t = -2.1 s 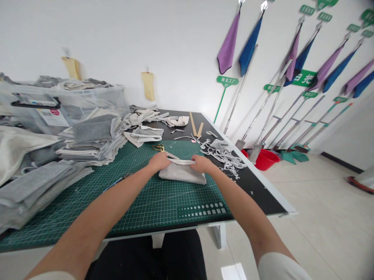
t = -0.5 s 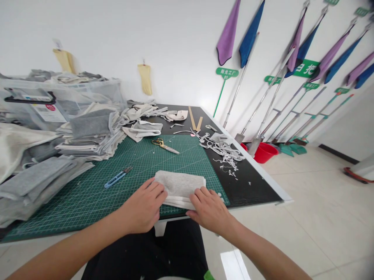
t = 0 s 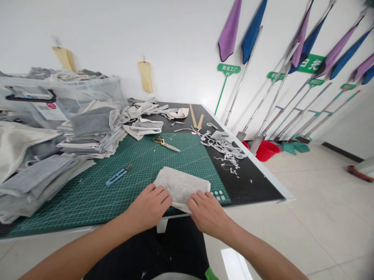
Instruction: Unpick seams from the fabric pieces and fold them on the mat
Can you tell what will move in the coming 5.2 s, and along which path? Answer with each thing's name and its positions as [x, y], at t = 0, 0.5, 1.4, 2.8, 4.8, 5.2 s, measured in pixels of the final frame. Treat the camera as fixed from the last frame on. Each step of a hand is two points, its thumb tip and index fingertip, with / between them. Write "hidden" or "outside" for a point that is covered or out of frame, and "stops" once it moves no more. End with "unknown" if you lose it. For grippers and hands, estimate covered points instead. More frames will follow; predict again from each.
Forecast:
light grey folded fabric piece: [182, 187] [187, 191] [177, 194] [156, 194] hidden [5, 183]
left hand: [165, 205]/[165, 207] [176, 182]/[180, 176] [166, 184]/[166, 176] [140, 181]/[142, 180] unknown
right hand: [193, 210]/[192, 210] [189, 212]/[189, 209] [193, 217]/[191, 208] [169, 215]/[175, 203] [156, 206]/[165, 186] [156, 206]/[165, 186]

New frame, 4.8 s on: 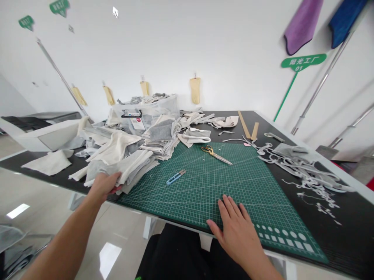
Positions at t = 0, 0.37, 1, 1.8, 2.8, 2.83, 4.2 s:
grey fabric piece with white trim: [196, 135] [196, 135] [196, 135] [196, 135] [196, 135] [197, 135] [304, 163]
right hand: [210, 221]/[218, 201] [211, 221]/[219, 201] [210, 221]/[218, 201] [210, 220]/[218, 201] [209, 144]/[210, 146] [208, 141]/[209, 144] [332, 103]/[329, 107]

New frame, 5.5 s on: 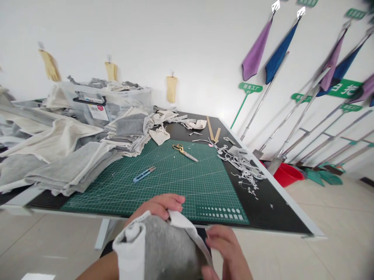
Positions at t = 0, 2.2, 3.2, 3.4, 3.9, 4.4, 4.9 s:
grey fabric piece with white trim: [161, 249] [174, 257] outside outside outside outside outside

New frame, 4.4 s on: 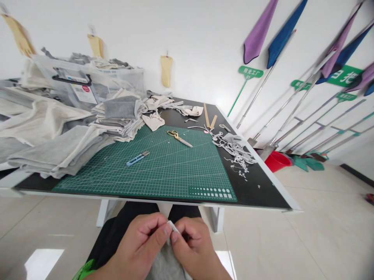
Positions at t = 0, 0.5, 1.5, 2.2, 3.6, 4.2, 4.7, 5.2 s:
grey fabric piece with white trim: [167, 255] [171, 259] [168, 265] [164, 249] [160, 243] [168, 241] [165, 244] [161, 245]
blue thread snips: [138, 158] [138, 158] [138, 158] [138, 158] [159, 206] [161, 226] [158, 229] [147, 227]
left hand: [169, 225]/[165, 244] [173, 234]/[159, 255] [170, 232]/[160, 257] [142, 177]/[142, 174] [155, 210]/[155, 217] [163, 238]/[162, 250] [162, 240]/[160, 254] [151, 230]/[154, 234]
right hand: [171, 232]/[177, 245] [176, 228]/[178, 240] [175, 238]/[177, 243] [179, 220]/[175, 227] [176, 214]/[173, 221] [175, 217]/[172, 220] [174, 220]/[169, 222] [176, 220]/[170, 224]

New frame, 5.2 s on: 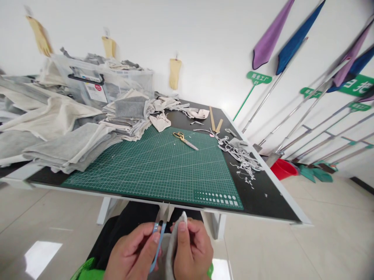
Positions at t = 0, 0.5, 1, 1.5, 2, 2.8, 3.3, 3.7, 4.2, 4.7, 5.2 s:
grey fabric piece with white trim: [169, 250] [165, 256] [164, 258] [165, 259] [165, 261] [160, 267] [158, 269] [157, 271] stops
blue thread snips: [159, 232] [155, 227] [156, 232] [157, 232] [156, 235] [155, 238] stops
left hand: [159, 234]/[161, 238] [161, 237]/[160, 218] [159, 238]/[159, 220] [158, 238]/[158, 214] [155, 248]/[156, 226] [149, 243]/[155, 233] [149, 244]/[154, 232] stops
right hand: [184, 225]/[178, 228] [181, 227]/[176, 230] [177, 230]/[174, 233] [177, 231]/[174, 232] [174, 229]/[171, 237] [173, 230]/[170, 242] [171, 233]/[168, 246] [170, 235]/[167, 246] [168, 235]/[166, 248] stops

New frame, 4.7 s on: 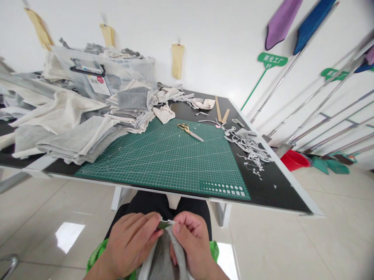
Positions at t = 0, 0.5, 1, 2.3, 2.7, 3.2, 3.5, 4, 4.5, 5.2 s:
blue thread snips: [161, 225] [161, 226] [161, 227] [159, 229] [156, 233] [151, 240] [152, 237] [150, 237] [152, 238] [150, 244]
left hand: [156, 229]/[160, 220] [155, 229]/[159, 219] [155, 230]/[158, 221] [152, 231]/[157, 224] [151, 235]/[157, 226] [151, 248]/[157, 230] [153, 246]/[156, 227] [152, 245]/[156, 228] [154, 245]/[158, 230] [155, 249]/[158, 232]
right hand: [175, 223]/[173, 234] [174, 223]/[172, 234] [174, 224]/[171, 235] [175, 227]/[171, 236] [174, 227]/[172, 236] [174, 234]/[173, 236] [172, 236]/[171, 236] [171, 240]/[169, 239] [170, 243]/[169, 240] [171, 244]/[169, 242]

